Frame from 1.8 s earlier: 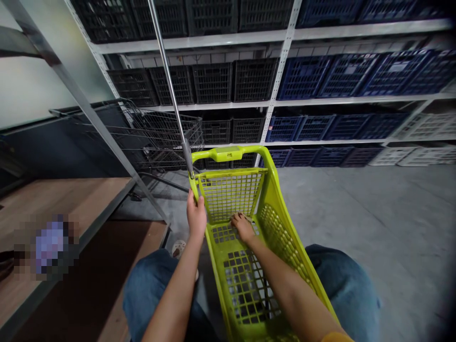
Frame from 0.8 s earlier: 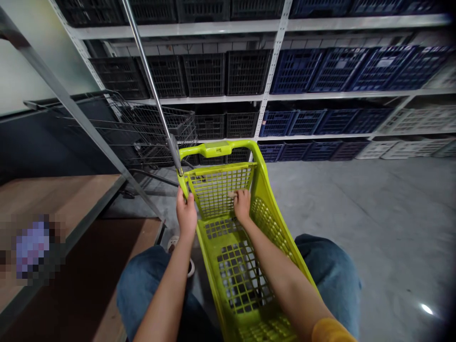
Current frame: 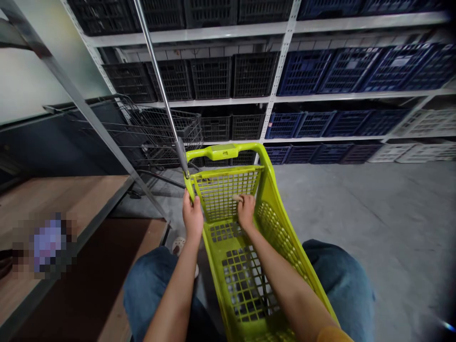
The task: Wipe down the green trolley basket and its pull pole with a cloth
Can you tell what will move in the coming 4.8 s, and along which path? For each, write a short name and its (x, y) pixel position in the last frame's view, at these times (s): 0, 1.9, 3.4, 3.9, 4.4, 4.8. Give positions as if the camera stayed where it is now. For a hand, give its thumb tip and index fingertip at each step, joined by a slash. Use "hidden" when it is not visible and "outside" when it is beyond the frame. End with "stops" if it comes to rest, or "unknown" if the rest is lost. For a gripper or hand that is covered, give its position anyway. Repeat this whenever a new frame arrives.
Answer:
small beige cloth: (237, 199) (237, 192) (217, 210) (244, 214) (241, 218) (239, 221)
right hand: (244, 203)/(241, 198) (241, 195)/(238, 194) (222, 212)/(218, 209) (245, 217)/(242, 214) unknown

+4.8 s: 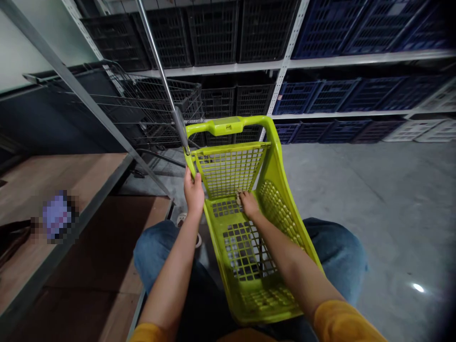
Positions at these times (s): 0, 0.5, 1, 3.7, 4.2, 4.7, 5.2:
green trolley basket with pole: (248, 220) (245, 219) (243, 221) (240, 210) stops
small beige cloth: (240, 199) (229, 203) (227, 202) (219, 232) (225, 248) (230, 235) (240, 261)
left hand: (199, 171)/(193, 163) (198, 172)/(191, 163) (195, 175)/(189, 166) (200, 167)/(192, 157) (199, 168)/(192, 157) (214, 222)/(211, 198) (213, 243)/(222, 223)
right hand: (243, 199)/(239, 197) (230, 204)/(228, 201) (233, 205)/(229, 200) (225, 239)/(221, 236) (231, 252)/(228, 252) (233, 237)/(229, 234) (252, 264)/(246, 265)

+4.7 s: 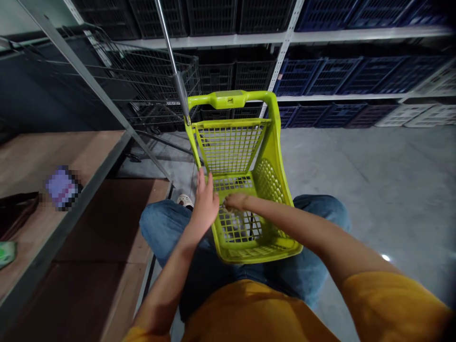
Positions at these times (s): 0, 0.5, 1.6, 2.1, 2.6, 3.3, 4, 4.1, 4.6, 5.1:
green trolley basket with pole: (239, 182) (240, 180) (243, 180) (242, 178) (243, 184) (242, 189) (243, 186) (246, 187) (246, 189) (247, 190)
small beige cloth: (229, 209) (239, 230) hidden (248, 190) (243, 243) (208, 172) (209, 172) (208, 160) (210, 154) (211, 170)
left hand: (217, 193)/(214, 170) (216, 210)/(224, 193) (223, 208)/(233, 200) (225, 207)/(236, 200) (218, 207)/(226, 193) (200, 150)/(200, 147) (199, 151)/(200, 149) (200, 152)/(200, 149) stops
right hand: (233, 210)/(229, 208) (250, 232)/(244, 233) unknown

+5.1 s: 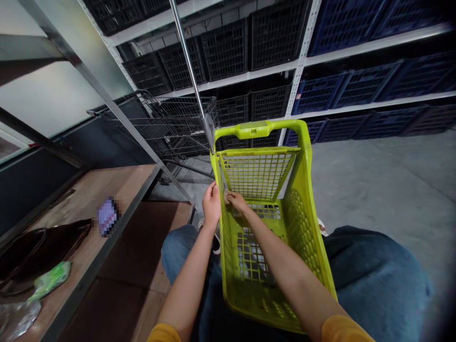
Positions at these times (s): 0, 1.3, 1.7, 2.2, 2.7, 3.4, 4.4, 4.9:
green trolley basket with pole: (266, 224) (269, 219) (269, 220) (272, 219) (272, 217) (273, 219) (277, 220) (276, 217)
small beige cloth: (228, 198) (230, 199) (231, 206) (235, 226) (232, 196) hidden (242, 241) (238, 227)
left hand: (216, 186)/(217, 182) (220, 186)/(221, 181) (220, 187)/(221, 182) (221, 188)/(222, 183) (222, 187)/(223, 182) stops
right hand: (224, 195)/(224, 195) (228, 199)/(229, 198) (226, 202)/(228, 199) (231, 221)/(233, 218) (229, 193)/(228, 190) unknown

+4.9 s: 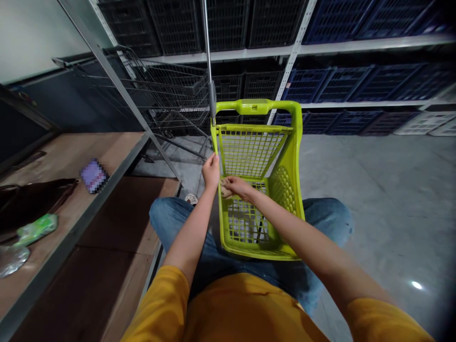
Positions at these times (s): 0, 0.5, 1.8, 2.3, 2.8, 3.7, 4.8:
small beige cloth: (226, 190) hidden (228, 215) (229, 234) (229, 236) hidden (268, 251)
left hand: (216, 156)/(217, 152) (216, 156)/(218, 153) (216, 155)/(217, 151) (215, 156)/(216, 152) (215, 157)/(216, 153) (221, 163)/(217, 153) (240, 263)/(229, 253)

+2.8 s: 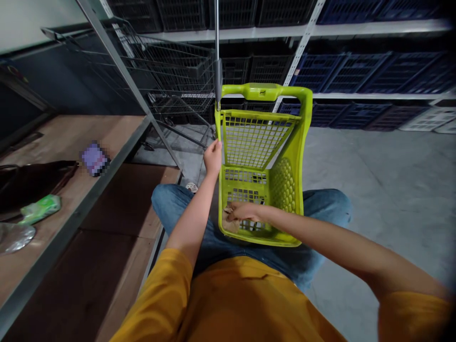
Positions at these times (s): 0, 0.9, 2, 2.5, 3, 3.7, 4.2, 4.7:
green trolley basket with pole: (261, 169) (260, 166) (259, 171) (258, 169) (255, 167) (250, 173) (249, 172) (243, 162)
small beige cloth: (231, 221) hidden (269, 235) (264, 232) (277, 209) (282, 204) (283, 196) (282, 168)
left hand: (219, 143)/(220, 139) (225, 150)/(221, 139) (241, 245)/(231, 237) (255, 246)/(246, 242) (267, 243)/(257, 240) (254, 179)/(253, 176) (242, 162)/(253, 152) (258, 176)/(265, 166)

